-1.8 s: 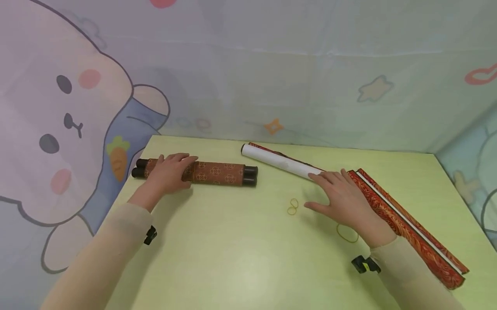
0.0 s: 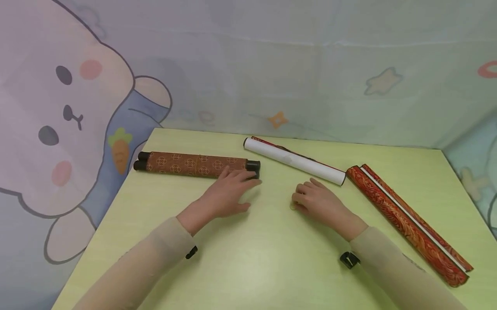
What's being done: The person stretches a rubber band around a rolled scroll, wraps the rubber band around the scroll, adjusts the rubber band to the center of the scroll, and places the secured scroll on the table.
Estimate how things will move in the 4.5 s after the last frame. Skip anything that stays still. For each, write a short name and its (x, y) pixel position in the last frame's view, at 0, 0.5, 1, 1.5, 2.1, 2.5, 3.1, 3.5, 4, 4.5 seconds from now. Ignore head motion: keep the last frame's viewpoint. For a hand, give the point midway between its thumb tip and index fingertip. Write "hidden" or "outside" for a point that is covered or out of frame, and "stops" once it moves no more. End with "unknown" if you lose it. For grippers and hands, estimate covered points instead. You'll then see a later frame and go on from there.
yellow rubber band: (294, 204) (293, 195) (290, 183) (288, 183) (288, 185) (286, 181) (283, 188) (284, 187) (288, 184) (296, 182)
left hand: (253, 190) (269, 191) (283, 187) (277, 186) (275, 183) (278, 181) (278, 181) (275, 182) (281, 188) (286, 192)
right hand: (292, 201) (292, 193) (291, 183) (290, 182) (293, 183) (289, 183) (283, 187) (290, 184) (294, 174) (299, 158)

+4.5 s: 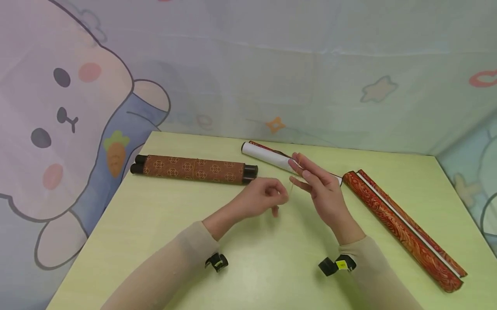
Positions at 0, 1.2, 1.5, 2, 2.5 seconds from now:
yellow rubber band: (293, 186) (306, 178) (312, 179) (321, 179) (323, 186)
left hand: (284, 196) (284, 191) (281, 186) (282, 169) (291, 164)
right hand: (296, 163) (293, 169) (297, 170) (305, 172) (308, 180)

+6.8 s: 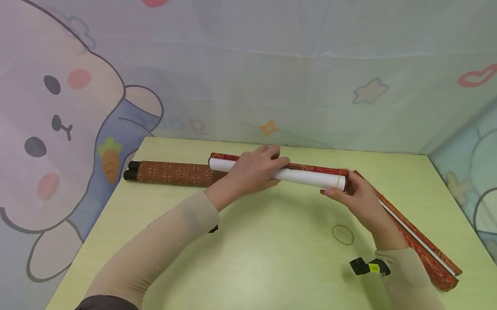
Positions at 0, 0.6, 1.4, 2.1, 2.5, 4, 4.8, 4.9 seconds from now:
white rolled scroll with red trim: hidden (282, 174) (285, 175) (287, 173) (290, 174) (292, 180) (288, 186) (289, 185)
yellow rubber band: hidden (335, 180) (316, 179) (313, 167) (312, 166) (323, 169) (328, 173) (328, 173)

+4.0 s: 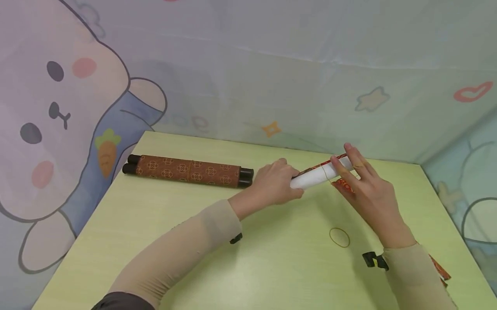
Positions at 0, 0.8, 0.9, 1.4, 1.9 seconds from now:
white rolled scroll with red trim: (294, 181) (289, 186) stops
yellow rubber band: (324, 171) (328, 176) (329, 176) (330, 178) (331, 179)

